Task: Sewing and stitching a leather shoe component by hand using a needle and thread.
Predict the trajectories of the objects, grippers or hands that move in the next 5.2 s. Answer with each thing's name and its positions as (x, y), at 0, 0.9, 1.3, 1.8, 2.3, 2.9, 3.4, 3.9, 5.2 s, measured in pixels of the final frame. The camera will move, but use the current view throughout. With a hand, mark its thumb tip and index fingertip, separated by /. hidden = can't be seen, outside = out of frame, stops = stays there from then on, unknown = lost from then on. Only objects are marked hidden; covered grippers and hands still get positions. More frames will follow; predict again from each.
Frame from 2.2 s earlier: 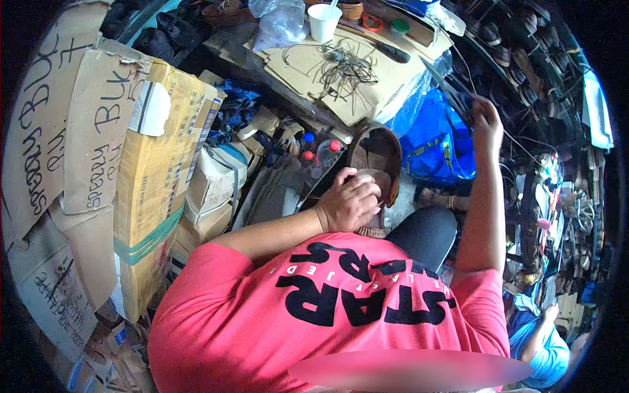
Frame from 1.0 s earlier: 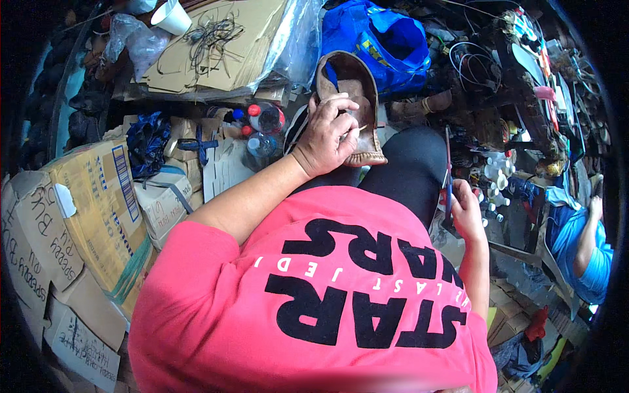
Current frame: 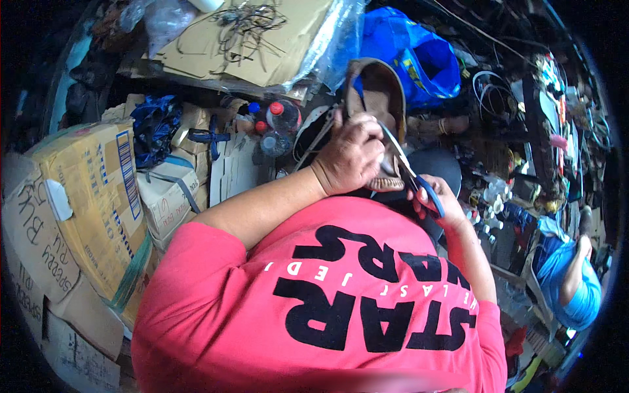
brown leather shoe upper: (378, 116) (370, 121) (362, 141) (415, 190) stops
blue-handled scissors: (410, 172) (256, 17) stops
needle with tan thread: (383, 143) (383, 147) (367, 123) (467, 152) (488, 166) (495, 150) (503, 143) (491, 154) (485, 113)
left hand: (379, 160)/(378, 153) (373, 154)/(369, 147) (355, 123)/(351, 126) (466, 152)/(465, 158) (488, 177)/(503, 166) (490, 155)/(485, 149) (502, 146)/(503, 140) (489, 151)/(496, 150) (423, 3)/outside
right hand: (416, 191)/(411, 195) (265, 5)/(276, 17) (393, 99)/(383, 80) (473, 173)/(464, 137) (479, 185)/(469, 178) (492, 155)/(489, 139) (504, 153)/(494, 140) (493, 159)/(486, 151) (500, 188)/(496, 186)

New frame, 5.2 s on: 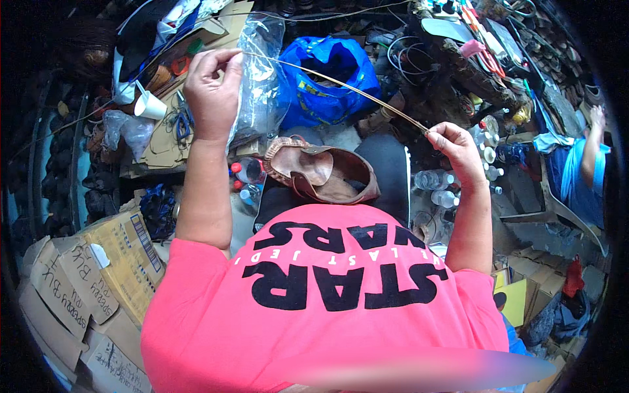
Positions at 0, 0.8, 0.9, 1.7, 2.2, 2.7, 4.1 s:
brown leather shoe upper: (322, 172) (318, 163) (318, 162) (339, 102) (299, 141) (294, 138) (352, 144)
needle with tan thread: (344, 86) (452, 169) (456, 172) (529, 167) (357, 144) hidden hidden
left hand: (238, 57)/(236, 52) (379, 203)/(357, 188) (377, 193)/(366, 181) (342, 96)/(351, 84) (299, 157)/(325, 154) (317, 130)/(336, 131) (368, 110)/(382, 120)
right hand: (431, 135)/(429, 136) (584, 177)/(580, 185) (588, 187)/(584, 188) (553, 155)/(549, 146) (339, 152)/(352, 139) (335, 150)/(353, 144) (371, 166)/(363, 151)

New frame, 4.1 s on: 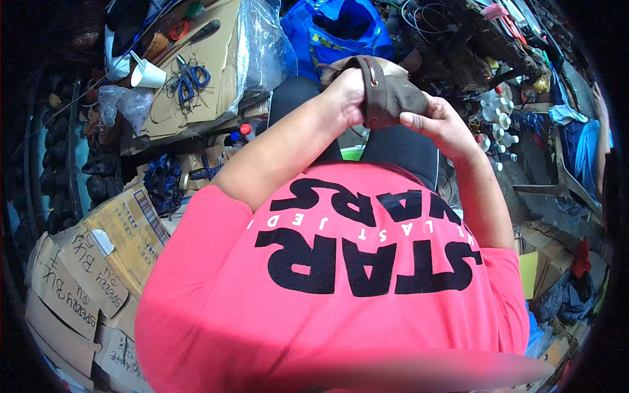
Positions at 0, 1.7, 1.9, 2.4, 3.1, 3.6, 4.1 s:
brown leather shoe upper: (383, 93) (388, 118) (387, 118) (389, 121) (390, 119) (385, 112) (370, 137)
left hand: (396, 61)/(410, 72) (380, 86)/(400, 100) (379, 84)/(400, 98) (385, 92)/(402, 104) (387, 91)/(402, 104) (380, 84)/(401, 98) (381, 86)/(393, 100)
right hand: (403, 118)/(392, 103) (407, 126)/(402, 119) (407, 123)/(401, 116) (410, 128)/(404, 125) (409, 123)/(402, 115) (413, 100)/(413, 94) (372, 116)/(363, 107)

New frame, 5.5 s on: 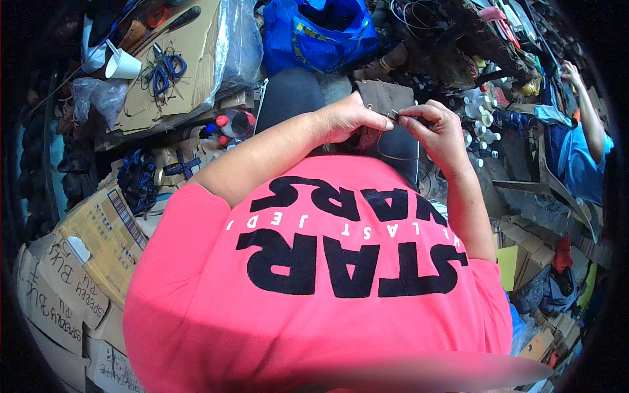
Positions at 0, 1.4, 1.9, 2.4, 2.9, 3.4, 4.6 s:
brown leather shoe upper: (381, 110) (367, 111) (359, 113) (358, 113) (345, 112) (339, 114) (334, 114)
needle with tan thread: (393, 120) (369, 118) (357, 122) (355, 118) (333, 124) (324, 121) (289, 105)
left hand: (389, 127)/(397, 112) (361, 111)/(367, 109) (355, 118)/(361, 117) (356, 116)/(360, 113) (330, 107)/(326, 103) (303, 115)/(307, 111) (224, 86)/(218, 77)
right hand: (406, 121)/(405, 115) (390, 126)/(383, 116) (369, 122)/(369, 119) (366, 117)/(369, 113) (343, 102)/(355, 103) (341, 99)/(346, 112) (340, 108)/(339, 107)

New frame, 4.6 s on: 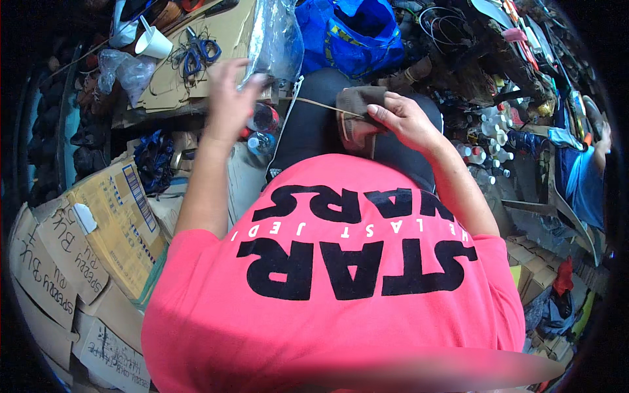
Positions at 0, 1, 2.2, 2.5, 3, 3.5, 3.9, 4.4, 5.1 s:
brown leather shoe upper: (360, 116) (350, 124) (365, 125) (367, 124) (368, 124) (370, 124) stops
needle with tan thread: (316, 103) (361, 133) (384, 137) (379, 135) (372, 133) stops
left hand: (253, 78)/(247, 68) (341, 102)/(359, 101) (360, 92)/(383, 108) (363, 92)/(383, 107) (366, 93)/(386, 109) (366, 93)/(385, 109) (370, 97)/(388, 112) (376, 98)/(387, 109) (378, 102)/(386, 109)
right hand: (367, 110)/(365, 110) (386, 139)/(388, 131) (411, 129)/(403, 120) (399, 133)/(391, 124) (398, 134)/(391, 130) (394, 136)/(388, 132) (395, 139)/(389, 136) (392, 135)/(384, 130) (393, 132)/(385, 128)

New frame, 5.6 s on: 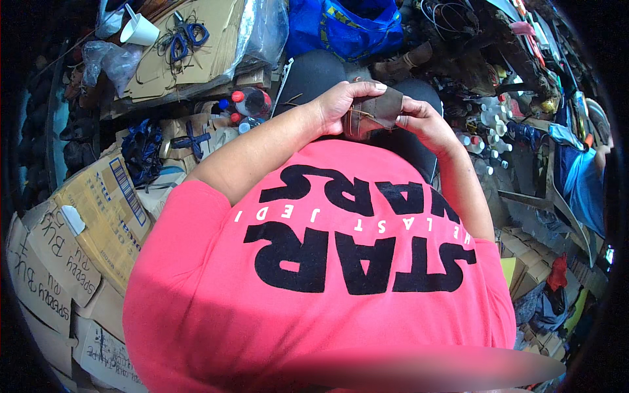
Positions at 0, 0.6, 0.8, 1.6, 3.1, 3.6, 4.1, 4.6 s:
left hand: (381, 86)/(389, 96) (382, 88)/(390, 95) (382, 88)/(390, 96) (382, 90)/(390, 95) (386, 97)/(391, 99) (386, 101)/(391, 103) stops

